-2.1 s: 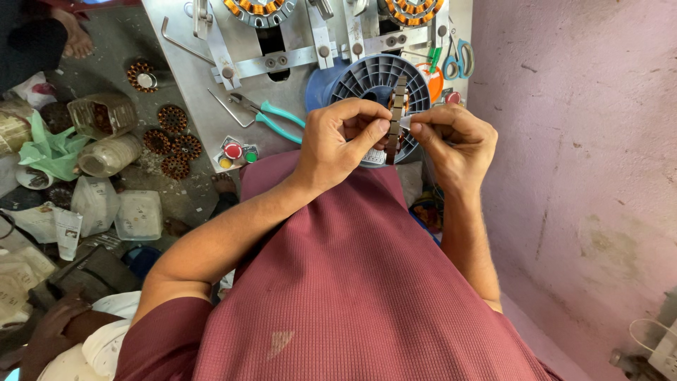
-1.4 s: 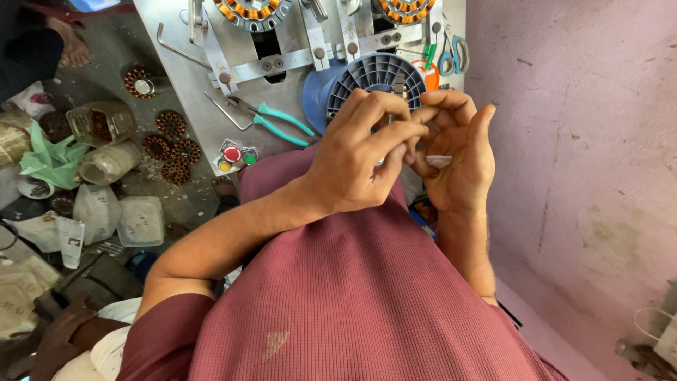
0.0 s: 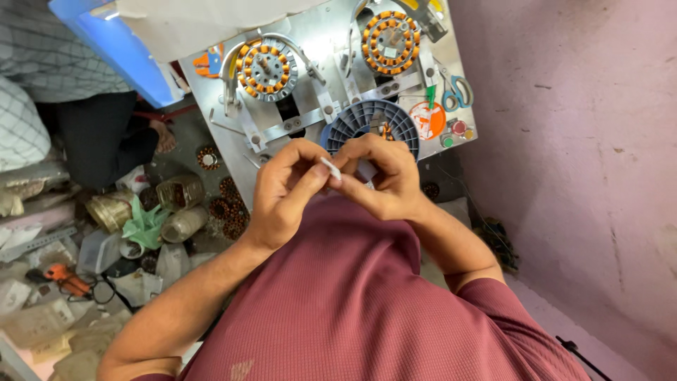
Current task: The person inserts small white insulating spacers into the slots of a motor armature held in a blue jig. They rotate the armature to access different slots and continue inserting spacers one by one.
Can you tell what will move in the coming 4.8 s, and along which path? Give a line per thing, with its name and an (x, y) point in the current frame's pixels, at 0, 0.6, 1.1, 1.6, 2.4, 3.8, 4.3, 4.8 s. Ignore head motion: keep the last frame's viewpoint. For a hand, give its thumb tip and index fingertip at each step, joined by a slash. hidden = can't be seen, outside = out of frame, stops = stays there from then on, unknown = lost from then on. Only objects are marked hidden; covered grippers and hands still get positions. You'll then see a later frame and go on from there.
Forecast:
copper-wound motor armature with shaft: (385, 132) (385, 132) (385, 132) (385, 132) (384, 158) (386, 154) (386, 159) (386, 142)
small white insulating spacer: (330, 168) (387, 179) (383, 176) (382, 158) hidden (399, 161) hidden hidden
left hand: (325, 168)/(330, 168) (377, 177)/(373, 169) (376, 180)/(371, 170) (382, 184)/(368, 147) (398, 190)/(385, 133) (378, 164)/(380, 156) (378, 164)/(381, 159) (401, 189)/(399, 171)
right hand: (337, 176)/(344, 166) (393, 181)/(396, 171) (390, 178)/(390, 172) (391, 166)/(392, 148) (401, 160)/(397, 153) (403, 164)/(409, 156) (398, 166)/(402, 159) (459, 161)/(436, 124)

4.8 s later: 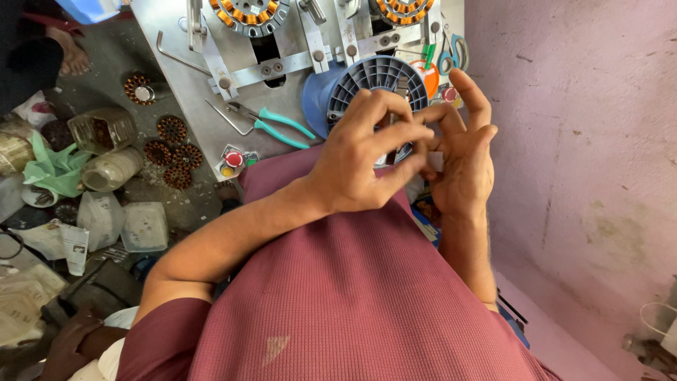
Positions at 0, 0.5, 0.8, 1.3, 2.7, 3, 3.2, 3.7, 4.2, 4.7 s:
copper-wound motor armature with shaft: (403, 93) (403, 93) (403, 93) (403, 93) (395, 123) (396, 121) (395, 121) (399, 105) (397, 106) (402, 108)
small white insulating spacer: (435, 161) (420, 151) (418, 137) (411, 143) hidden hidden hidden (409, 112) hidden hidden
left hand: (413, 155)/(416, 135) (414, 148)/(404, 139) (412, 135)/(410, 126) (403, 149)/(404, 139) (409, 160)/(415, 78) (408, 162)/(413, 78) (409, 159)/(413, 75) (388, 117)/(386, 88) (385, 115)/(388, 103) (388, 118)/(393, 108)
right hand: (489, 129)/(456, 80) (445, 151)/(426, 127) (417, 145)/(428, 141) (412, 149)/(423, 142) (411, 118)/(413, 111) (413, 120)/(408, 112) (412, 119)/(408, 109) (413, 118)/(421, 106) (407, 117)/(414, 109) (415, 118)/(418, 115)

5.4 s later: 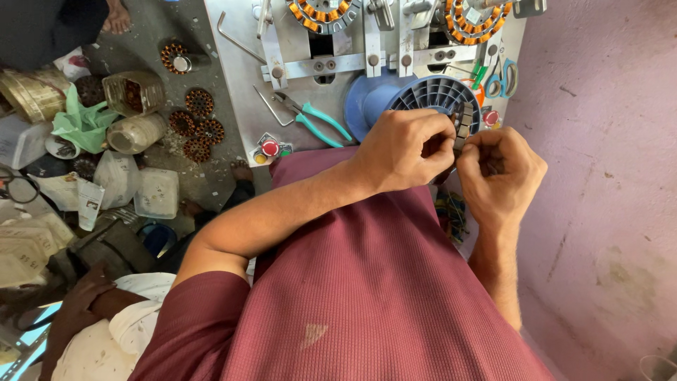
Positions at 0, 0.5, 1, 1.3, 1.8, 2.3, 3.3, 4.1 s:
copper-wound motor armature with shaft: (459, 129) (456, 132) (461, 136) (468, 135) (468, 135) (468, 135) (466, 144) (466, 144)
small white insulating spacer: hidden hidden hidden hidden (457, 187) (460, 177) (472, 141) hidden
left hand: (449, 142)/(446, 139) (448, 170)/(443, 143) (455, 181)/(452, 148) (464, 212)/(476, 196) (458, 184)/(464, 172) (454, 182)/(462, 173) (446, 193)/(484, 95) (442, 180)/(478, 111)
right hand: (472, 143)/(474, 146) (461, 153)/(469, 148) (492, 154)/(482, 146) (545, 193)/(479, 154) (453, 189)/(463, 186) (458, 184)/(471, 177) (475, 147)/(486, 137) (468, 149)/(469, 139)

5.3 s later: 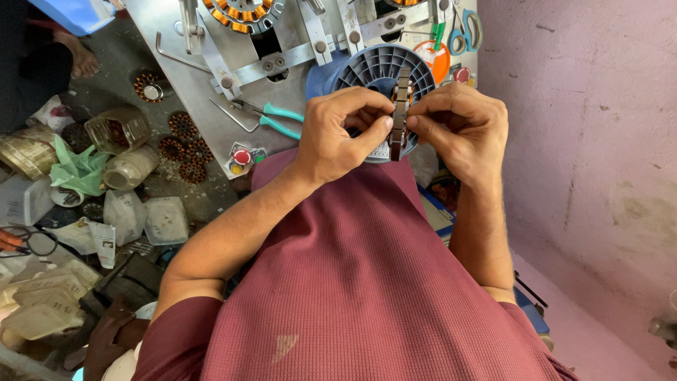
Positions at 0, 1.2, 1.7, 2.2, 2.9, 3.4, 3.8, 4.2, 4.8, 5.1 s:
copper-wound motor armature with shaft: (400, 113) (632, 214) stops
small white insulating spacer: hidden hidden hidden hidden hidden hidden (519, 210) (536, 216) (529, 208) (522, 207)
bunch of white insulating spacers: hidden hidden hidden (591, 302) (493, 201) (520, 208) (540, 213) (559, 217) (557, 221) hidden
left hand: (389, 119)/(391, 110) (461, 169)/(465, 158) (454, 188)/(465, 185) (472, 200)/(484, 197) (483, 201)/(516, 191) (487, 199)/(499, 191) (520, 210)/(516, 201) (549, 225)/(554, 215) (531, 213)/(539, 213) (521, 212)/(531, 208)
right hand: (408, 119)/(415, 111) (551, 287)/(559, 292) (537, 270)/(541, 272) (597, 310)/(604, 307) (485, 208)/(489, 181) (555, 185)/(540, 212) (512, 208)/(526, 205) (523, 214)/(531, 204) (526, 202)/(532, 196) (513, 200)/(527, 197)

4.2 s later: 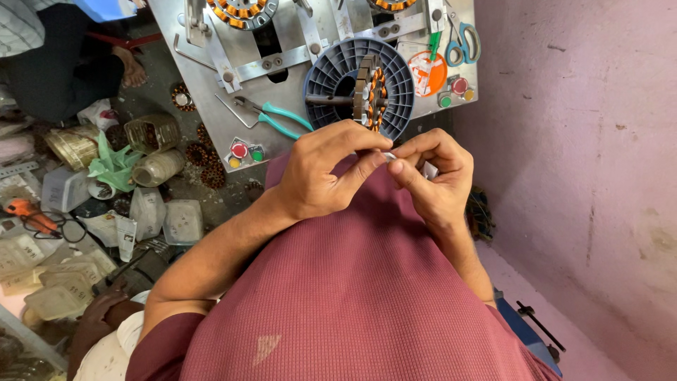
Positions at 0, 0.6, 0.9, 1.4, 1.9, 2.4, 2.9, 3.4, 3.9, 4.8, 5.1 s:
copper-wound motor armature with shaft: (369, 95) (369, 95) (369, 95) (369, 95) (366, 106) (359, 106) (352, 102) (348, 89) (343, 87) (328, 56) (328, 56)
small white insulating spacer: (389, 156) (388, 152) (378, 147) (365, 136) (386, 101) (385, 104) (384, 106) (383, 108) hidden hidden hidden
small white insulating spacer: hidden hidden hidden hidden hidden hidden hidden hidden hidden (396, 145) (362, 126)
left hand: (383, 154)/(384, 140) (379, 149)/(378, 144) (369, 147)/(368, 137) (354, 140)/(355, 134) (382, 158)/(375, 61) (389, 145)/(368, 67) (381, 157)/(369, 66) (358, 112)/(359, 97) (355, 111)/(357, 98) (389, 145)/(385, 137) (362, 108)/(370, 109)
right hand: (391, 163)/(403, 154) (397, 152)/(405, 147) (383, 149)/(392, 142) (370, 142)/(376, 123) (394, 107)/(398, 95) (385, 102)/(382, 92) (381, 108)/(375, 99) (389, 110)/(396, 99) (380, 112)/(385, 99) (436, 95)/(405, 122) (386, 132)/(401, 124)

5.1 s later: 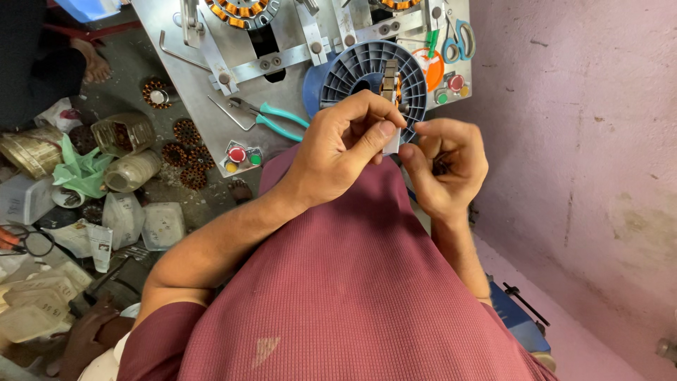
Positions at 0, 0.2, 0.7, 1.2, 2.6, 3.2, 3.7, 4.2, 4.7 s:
copper-wound motor armature with shaft: (391, 87) (391, 87) (391, 87) (391, 87) (385, 118) (383, 104) (377, 107) (373, 107) hidden
small white insulating spacer: (392, 142) (394, 153) (404, 139) (396, 143) hidden (406, 111) (402, 116) hidden hidden
left hand: (393, 125)/(399, 125) (394, 132)/(397, 127) (396, 142)/(395, 132) (388, 146)/(390, 142) (407, 165)/(399, 73) (384, 130)/(381, 107) (384, 133)/(384, 108) (377, 118)/(380, 112) (399, 145)/(400, 129)
right hand: (409, 145)/(425, 137) (405, 143)/(413, 142) (412, 140)/(421, 136) (396, 147)/(404, 140) (407, 119)/(411, 113) (413, 113)/(421, 102) (406, 118)/(416, 107) (406, 121)/(408, 111) (471, 102)/(432, 105)

